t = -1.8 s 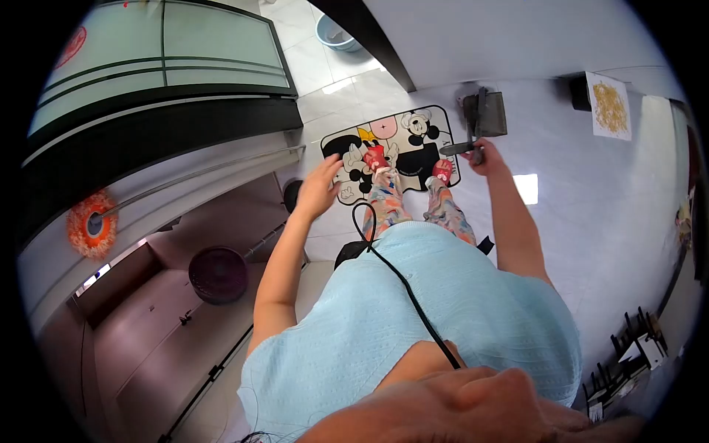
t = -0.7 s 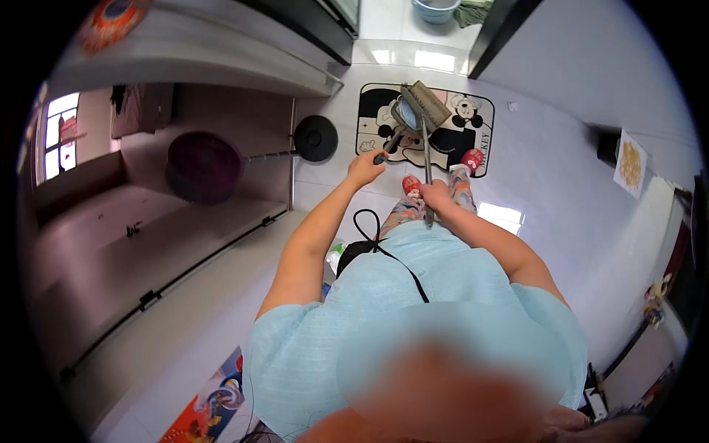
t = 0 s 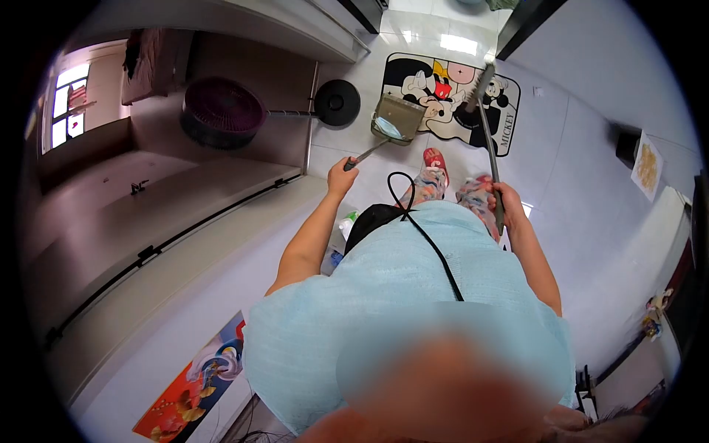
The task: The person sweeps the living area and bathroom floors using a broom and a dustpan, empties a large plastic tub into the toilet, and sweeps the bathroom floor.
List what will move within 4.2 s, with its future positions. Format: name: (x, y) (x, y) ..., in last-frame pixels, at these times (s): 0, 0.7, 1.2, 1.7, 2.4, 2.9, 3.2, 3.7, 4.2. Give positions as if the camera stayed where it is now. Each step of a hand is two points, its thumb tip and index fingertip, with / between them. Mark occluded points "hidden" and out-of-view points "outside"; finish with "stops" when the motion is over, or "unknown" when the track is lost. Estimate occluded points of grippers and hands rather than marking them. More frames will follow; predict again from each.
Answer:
grey long-handled broom: (485, 124) (512, 212) (530, 280) (499, 293) (499, 294) (541, 319) (528, 332) (531, 339) (528, 324)
long-handled dustpan: (398, 119) (491, 162) (547, 210) (568, 251) (562, 273) (563, 304) (562, 315) stops
light blue face mask: (387, 127) (481, 168) (538, 212) (563, 249) (560, 269) (565, 299) (564, 310) stops
left hand: (354, 170)/(354, 162) (410, 197)/(415, 188) (480, 215)/(487, 210) (541, 226)/(544, 223) (559, 243)/(561, 242) (566, 284)/(567, 282) (561, 300)/(563, 297) (563, 309)/(567, 304) (568, 302)/(571, 298)
right hand: (496, 183)/(492, 187) (501, 244)/(501, 239) (511, 300)/(513, 295) (454, 317)/(464, 310) (458, 299)/(465, 296) (515, 323)/(518, 320) (494, 343)/(501, 339) (518, 337)/(517, 336) (489, 344)/(498, 341)

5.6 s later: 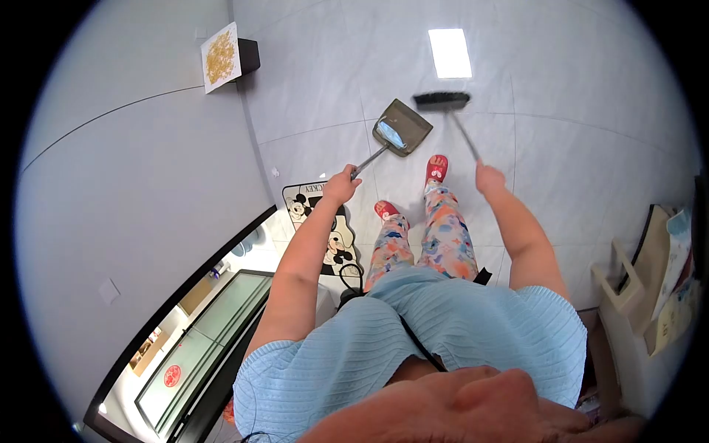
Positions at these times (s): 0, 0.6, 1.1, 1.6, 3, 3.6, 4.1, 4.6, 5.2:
grey long-handled broom: (456, 120) (459, 80) (396, 115) (373, 108) (437, 120) outside outside hidden hidden
long-handled dustpan: (402, 128) (374, 140) (355, 150) (329, 161) (286, 177) (209, 31) outside outside hidden
light blue face mask: (390, 134) (365, 150) (348, 160) (324, 172) (283, 191) (204, 48) outside outside hidden
left hand: (360, 181)/(353, 170) (340, 199)/(333, 191) (330, 207)/(324, 200) (309, 217)/(302, 212) (265, 229)/(265, 219) (167, 124)/(170, 121) (157, 14)/(159, 15) outside unknown
right hand: (486, 174)/(484, 160) (477, 125)/(479, 117) (466, 155)/(457, 139) (425, 145)/(419, 135) (480, 202)/(479, 208) (510, 28)/(513, 30) outside unknown

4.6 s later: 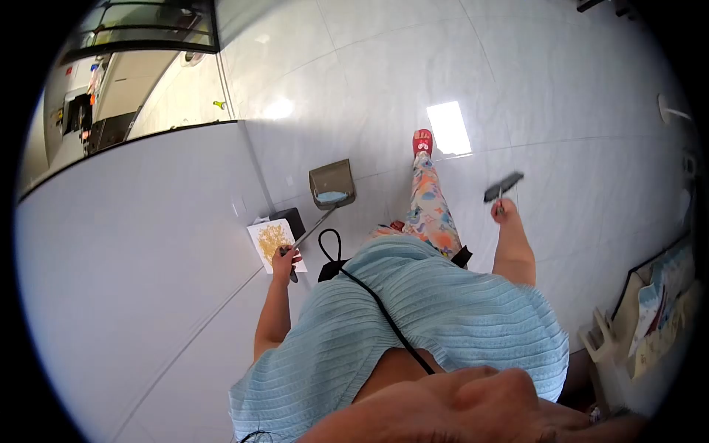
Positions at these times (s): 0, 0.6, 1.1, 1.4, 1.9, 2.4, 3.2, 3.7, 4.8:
grey long-handled broom: (502, 194) (449, 96) (460, 84) (393, 99) (433, 55) (427, 94) (319, 97) (352, 73) (294, 161)
long-handled dustpan: (332, 184) (361, 94) (359, 85) (354, 90) (340, 92) (334, 97) (278, 146) (288, 175) (278, 199)
light blue face mask: (331, 197) (350, 100) (348, 90) (343, 93) (329, 98) (323, 103) (271, 156) (285, 186) (280, 209)
left hand: (294, 250)/(292, 249) (324, 145)/(323, 140) (319, 125)/(319, 121) (315, 129)/(316, 126) (302, 140)/(302, 137) (297, 147)/(295, 143) (263, 202)/(261, 199) (289, 228)/(286, 226) (307, 242)/(304, 241)
right hand: (496, 201)/(500, 203) (465, 141)/(462, 139) (475, 128)/(474, 127) (444, 141)/(437, 127) (449, 90)/(448, 87) (450, 153)/(451, 139) (342, 130)/(341, 125) (377, 102)/(375, 98) (327, 140)/(321, 140)

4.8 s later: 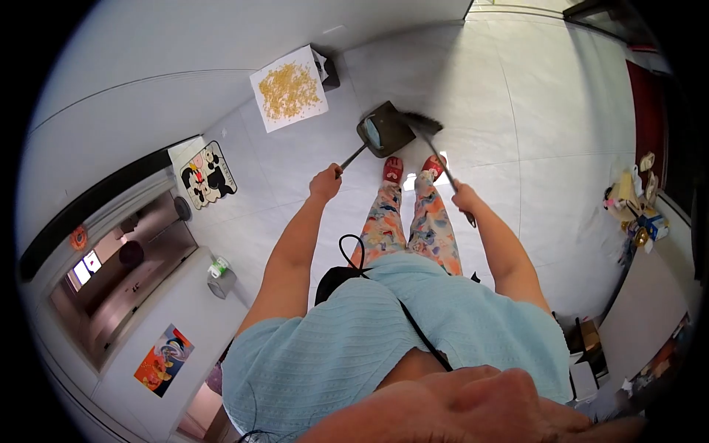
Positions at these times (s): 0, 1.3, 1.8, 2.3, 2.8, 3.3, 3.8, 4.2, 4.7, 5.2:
grey long-handled broom: (432, 146) (536, 212) (568, 155) (619, 91) (636, 57) (620, 14) (608, 13) hidden hidden hidden
long-handled dustpan: (384, 130) (445, 115) (527, 77) (602, 3) hidden hidden hidden hidden hidden hidden
light blue face mask: (372, 133) (427, 117) (513, 76) (592, 2) hidden hidden hidden hidden hidden hidden
left hand: (339, 178)/(338, 172) (383, 151)/(382, 142) (456, 79)/(452, 72) outside unknown
right hand: (460, 196)/(456, 181) (512, 261)/(513, 258) (554, 215)/(561, 205) (611, 159)/(609, 152) (652, 118)/(648, 112) (659, 77)/(653, 69) (653, 67)/(648, 61) unknown

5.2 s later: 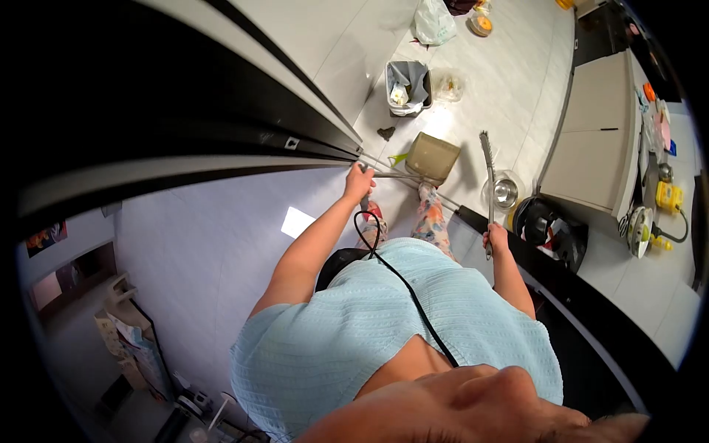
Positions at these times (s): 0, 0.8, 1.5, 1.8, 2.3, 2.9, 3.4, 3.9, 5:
grey long-handled broom: (490, 183) (505, 100) (489, 107) (473, 110) (463, 126) (483, 133) (474, 127) (468, 124) (467, 113)
long-handled dustpan: (432, 158) (460, 95) (459, 99) (435, 115) (401, 149) (399, 171) (391, 175) (391, 183) (450, 124)
left hand: (372, 170)/(368, 169) (447, 111)/(440, 106) (437, 128)/(431, 125) (409, 157)/(403, 155) (372, 208)/(368, 210) (363, 229)/(360, 234) (358, 236)/(356, 240) (360, 242)/(356, 246) (406, 163)/(401, 164)
right hand: (489, 226)/(488, 226) (513, 134)/(511, 134) (516, 155)/(513, 148) (508, 165)/(504, 156) (510, 172)/(501, 163) (519, 176)/(512, 169) (516, 164)/(507, 156) (505, 154)/(497, 149) (494, 148)/(489, 146)

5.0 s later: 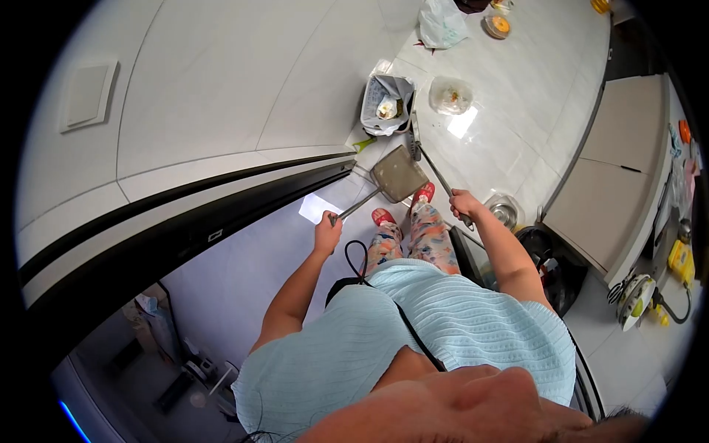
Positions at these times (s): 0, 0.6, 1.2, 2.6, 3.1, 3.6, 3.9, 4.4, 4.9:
grey long-handled broom: (427, 157) (480, 94) (475, 100) (446, 162) (483, 213) (441, 215) (430, 218) (435, 241) (420, 237)
long-handled dustpan: (399, 174) (409, 146) (408, 131) (385, 156) (388, 177) (357, 129) (347, 128) (342, 143) (328, 256)
clear plastic bag with food scraps: (451, 95) (451, 95) (450, 97) (400, 163) (428, 164) (362, 114) (349, 128) stops
left hand: (340, 220)/(336, 219) (368, 181)/(362, 179) (384, 169)/(377, 167) (371, 182)/(364, 180) (285, 241)/(288, 243) (299, 225)/(306, 223) (300, 226)/(305, 224) (301, 244)/(306, 243) (283, 301)/(287, 302)
right hand: (451, 201)/(449, 196) (501, 167)/(503, 157) (493, 142)/(494, 136) (490, 234)/(486, 216) (487, 266)/(485, 262) (465, 284)/(462, 275) (458, 292)/(458, 280) (456, 304)/(458, 293) (457, 277)/(455, 270)

